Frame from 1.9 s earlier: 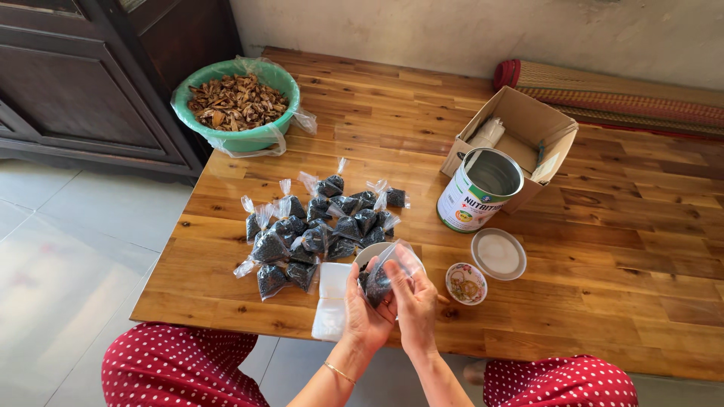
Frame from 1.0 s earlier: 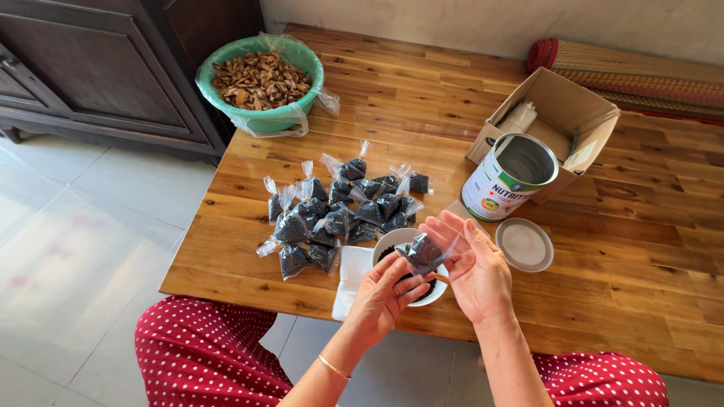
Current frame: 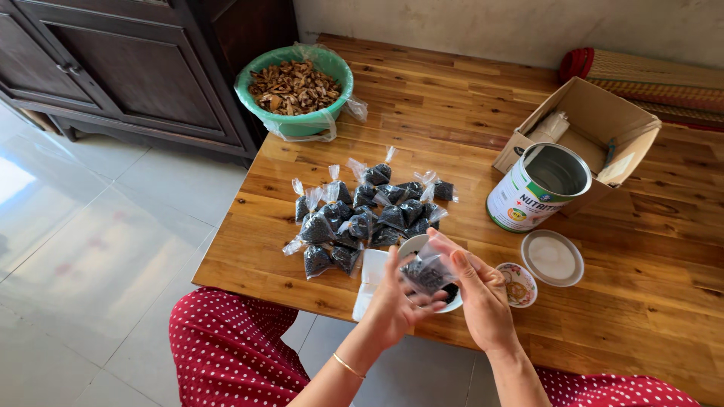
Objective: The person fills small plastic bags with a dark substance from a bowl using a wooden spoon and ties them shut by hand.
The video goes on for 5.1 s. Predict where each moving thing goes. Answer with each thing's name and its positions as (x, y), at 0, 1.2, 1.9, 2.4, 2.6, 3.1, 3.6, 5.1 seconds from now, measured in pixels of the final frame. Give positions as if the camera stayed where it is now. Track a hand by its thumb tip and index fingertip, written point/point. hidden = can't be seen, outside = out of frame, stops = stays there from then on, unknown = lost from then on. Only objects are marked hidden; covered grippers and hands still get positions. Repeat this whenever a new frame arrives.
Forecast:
small plastic bag of black beans: (428, 269) (419, 283) (408, 281) (430, 299) (415, 278) (439, 279) (431, 294) (431, 269)
thin rubber band: hidden hidden (517, 274) (445, 281) (433, 264) (453, 264) (437, 282) hidden
left hand: (394, 251)/(420, 261) (426, 277)/(435, 266) (417, 269)/(426, 262) (439, 282)/(437, 283) (422, 248)/(419, 254) (446, 266)/(443, 263) (426, 277)/(429, 276) (419, 264)/(406, 240)
right hand: (460, 255)/(434, 243) (513, 289)/(514, 285) (534, 274)/(531, 273) (456, 281)/(449, 284) (466, 289)/(460, 293) (469, 269)/(451, 256) (451, 285)/(443, 283) (456, 269)/(450, 275)

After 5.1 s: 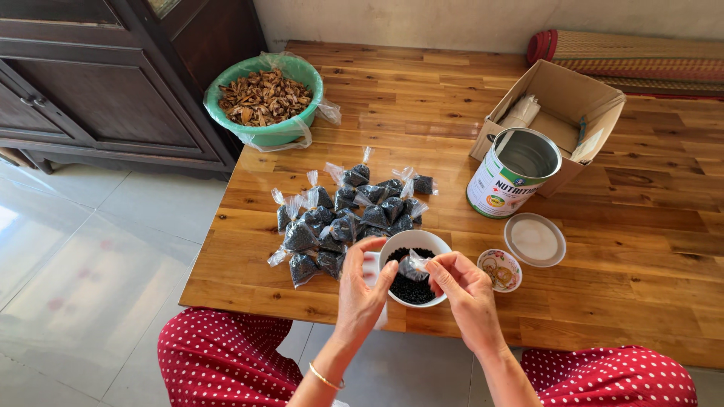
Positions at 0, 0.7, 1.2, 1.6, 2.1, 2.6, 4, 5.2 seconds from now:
small plastic bag of black beans: (413, 267) (413, 287) (393, 257) (361, 214) stops
small plastic bag of black beans: hidden hidden hidden hidden (364, 299) (360, 299) (371, 263) (395, 287)
left hand: (395, 263)/(381, 241) (424, 293)/(424, 291) (396, 252)/(394, 245) (366, 279)/(358, 268) (355, 303)/(353, 287) (351, 304)/(347, 289) (345, 273)/(376, 283) (402, 288)/(405, 285)
right hand: (432, 264)/(428, 271) (532, 212)/(515, 200) (519, 229)/(504, 225) (483, 265)/(472, 262) (369, 323)/(365, 308) (367, 310)/(373, 305) (393, 293)/(393, 284) (414, 289)/(413, 281)

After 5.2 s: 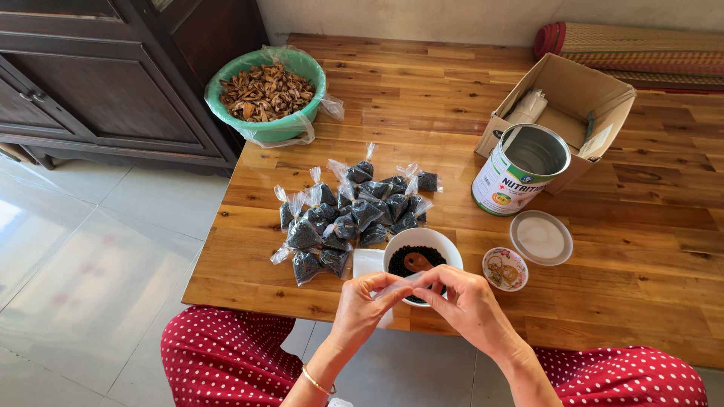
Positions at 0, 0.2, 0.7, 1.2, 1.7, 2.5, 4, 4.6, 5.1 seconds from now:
small plastic bag of black beans: (400, 287) (407, 273) (412, 270) (392, 266) (387, 267) (395, 261) (388, 272) (374, 269) (385, 269)
wooden spoon: (420, 263) (420, 263) (420, 263) (420, 263) (453, 257) (464, 259) (438, 250) (439, 282) (458, 245)
left hand: (408, 288)/(411, 285) (411, 289)/(401, 254) (420, 297)/(407, 245) (395, 273)/(383, 262) (380, 279)/(372, 266) (379, 269)/(379, 254) (364, 261)/(372, 268) (348, 263)/(354, 266) (361, 264)/(366, 268)
right hand: (420, 289)/(419, 281) (427, 274)/(425, 272) (429, 276)/(415, 255) (465, 269)/(482, 252) (478, 272)/(475, 265) (520, 273)/(511, 270) (478, 246)/(466, 238) (471, 276)/(463, 276) (507, 244)/(497, 240)

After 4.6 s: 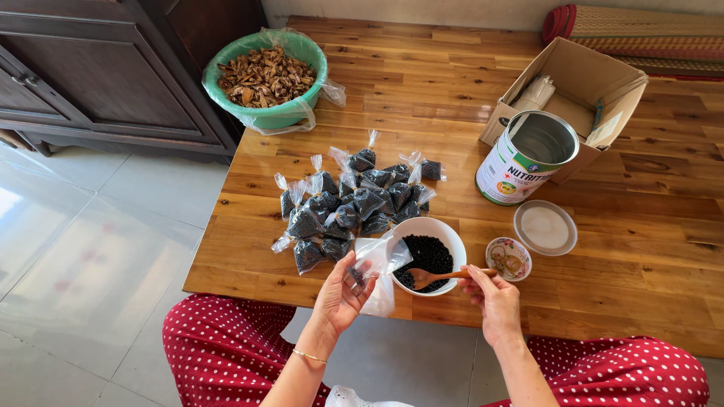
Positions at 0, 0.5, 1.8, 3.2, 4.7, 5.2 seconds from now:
small plastic bag of black beans: (377, 261) (388, 261) (379, 260) (377, 260) (364, 253) (373, 257)
wooden spoon: (443, 276) (464, 238) (456, 260) (446, 276) (443, 268) (445, 265)
right hand: (475, 269)/(466, 269) (514, 237)/(503, 234) (493, 259)/(483, 258) (474, 270)/(465, 272) (474, 268)/(467, 264) (485, 268)/(476, 266)

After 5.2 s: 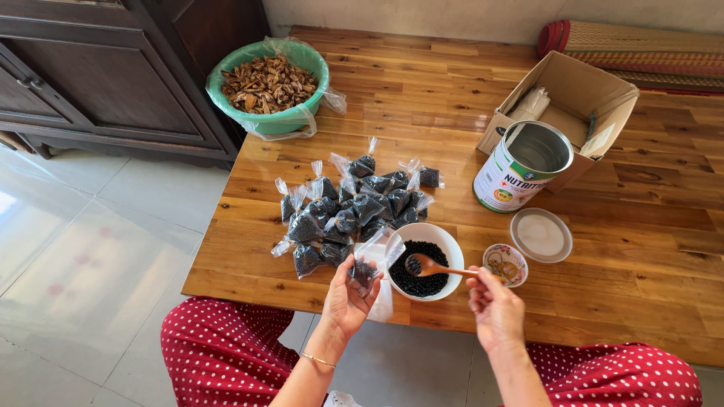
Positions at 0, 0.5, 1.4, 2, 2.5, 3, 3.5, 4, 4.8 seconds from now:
small plastic bag of black beans: (372, 260) (390, 263) (373, 261) (393, 262) (365, 259) (371, 259) (384, 261) (372, 261) (379, 267)
wooden spoon: (443, 269) (446, 242) (436, 282) (452, 241) (446, 264) (438, 275) (441, 242) (435, 254) (454, 258)
left hand: (350, 257)/(361, 259) (368, 260)/(377, 262) (352, 258)/(363, 260) (370, 259)/(382, 261) (347, 255)/(358, 256) (350, 256)/(362, 258) (362, 257)/(373, 260) (352, 256)/(363, 259) (359, 260)/(369, 265)
right hand: (483, 271)/(474, 270) (485, 252)/(477, 243) (470, 278)/(462, 278) (496, 244)/(486, 237) (473, 268)/(468, 265) (474, 277)/(464, 275) (478, 252)/(470, 244) (464, 259)/(454, 255) (500, 260)/(485, 258)

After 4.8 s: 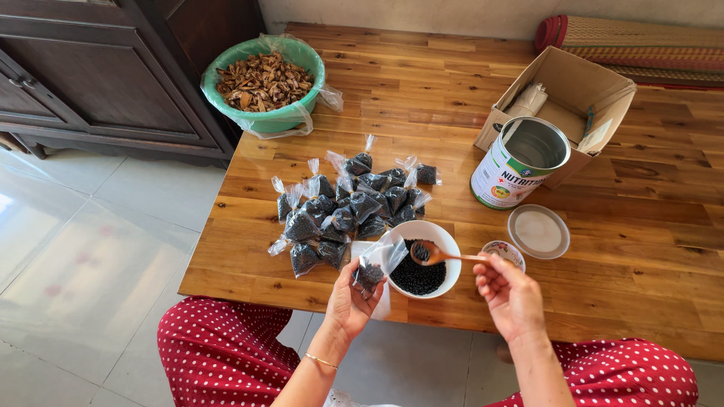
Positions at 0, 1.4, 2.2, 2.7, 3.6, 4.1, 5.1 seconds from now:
small plastic bag of black beans: (376, 266) (370, 261) (351, 263) (370, 260) (378, 252) (362, 256) (383, 256)
wooden spoon: (450, 257) (436, 277) (440, 274) (459, 243) (459, 260) (427, 274) (461, 234)
left hand: (355, 259)/(365, 264) (348, 256)/(364, 260) (336, 258)/(354, 262) (349, 253)/(361, 256) (355, 246)/(369, 247) (343, 252)/(357, 254) (361, 250)/(383, 252)
right hand: (496, 258)/(482, 256) (475, 277)/(462, 276) (480, 277)/(467, 275) (510, 254)/(497, 249) (483, 263)/(477, 257) (459, 273)/(449, 272) (495, 257)/(488, 243)

